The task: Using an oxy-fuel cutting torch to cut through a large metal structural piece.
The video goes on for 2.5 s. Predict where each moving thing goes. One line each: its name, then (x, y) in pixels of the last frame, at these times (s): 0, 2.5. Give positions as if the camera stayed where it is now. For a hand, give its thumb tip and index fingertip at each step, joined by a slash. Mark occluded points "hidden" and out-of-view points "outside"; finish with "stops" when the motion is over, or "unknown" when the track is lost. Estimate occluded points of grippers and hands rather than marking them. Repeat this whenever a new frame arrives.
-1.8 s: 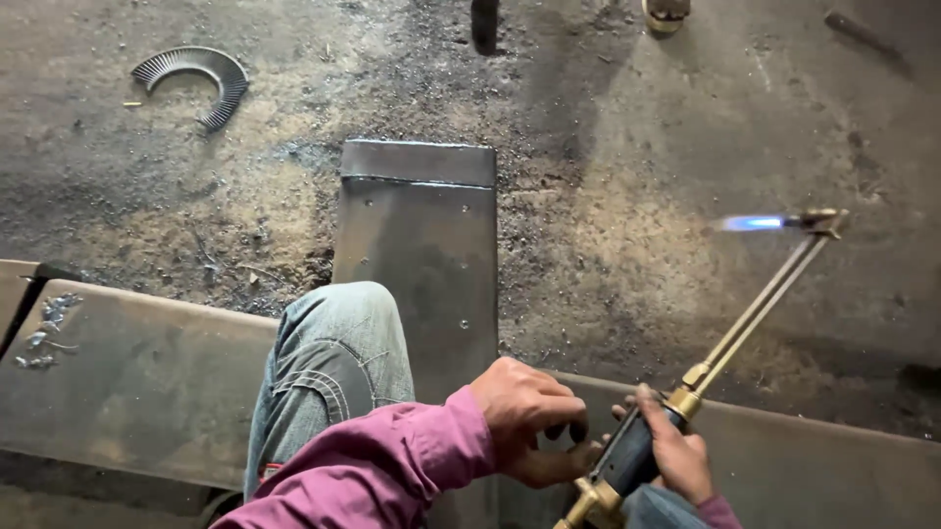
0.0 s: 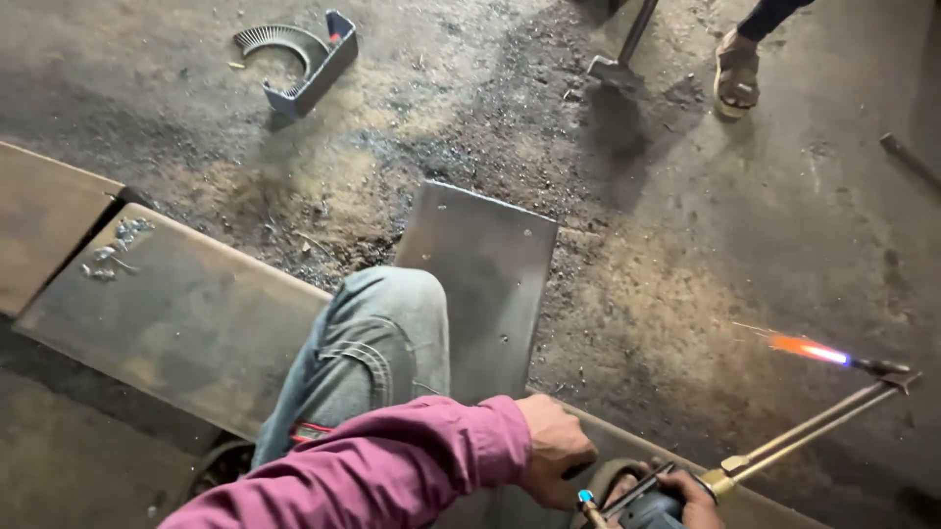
brass oxy-fuel cutting torch: (723, 478) (743, 448)
long steel channel with drilled holes: (478, 301) (495, 327)
left hand: (572, 506)/(559, 470) (525, 454)/(512, 447)

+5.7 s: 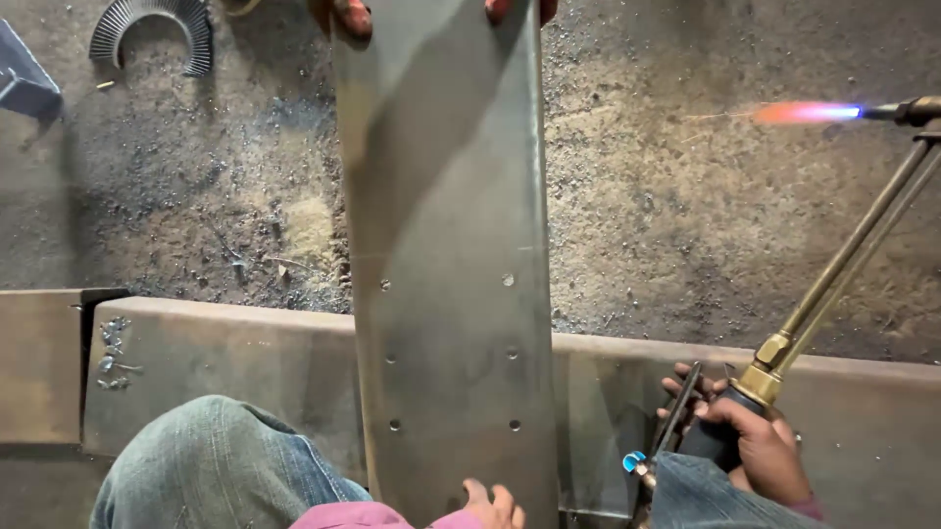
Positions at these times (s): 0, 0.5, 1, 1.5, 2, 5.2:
brass oxy-fuel cutting torch: (765, 375) (748, 375) (751, 392) (789, 418) (753, 426) (747, 454)
long steel channel with drilled holes: hidden (443, 297) (438, 372) (438, 372) (438, 372) (415, 225)
right hand: (710, 410)/(703, 388) (698, 414)/(695, 390) (695, 429)/(679, 387) (722, 453)/(693, 396) (710, 477)/(703, 444) (716, 524)/(703, 486)

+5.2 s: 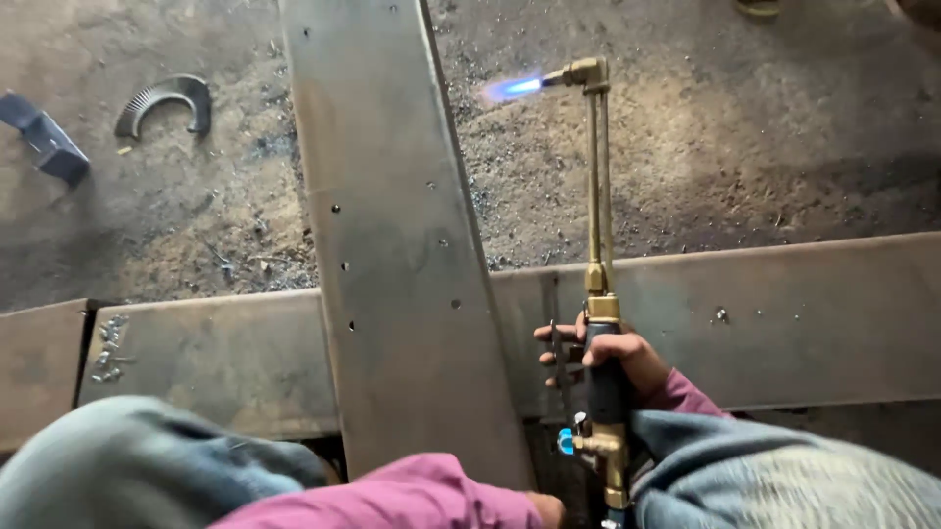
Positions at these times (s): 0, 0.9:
brass oxy-fuel cutting torch: (601, 301) (542, 314)
long steel channel with drilled holes: (394, 242) (367, 181)
left hand: outside (543, 272)/(532, 253)
right hand: (592, 362)/(580, 337) (544, 373)/(523, 357)

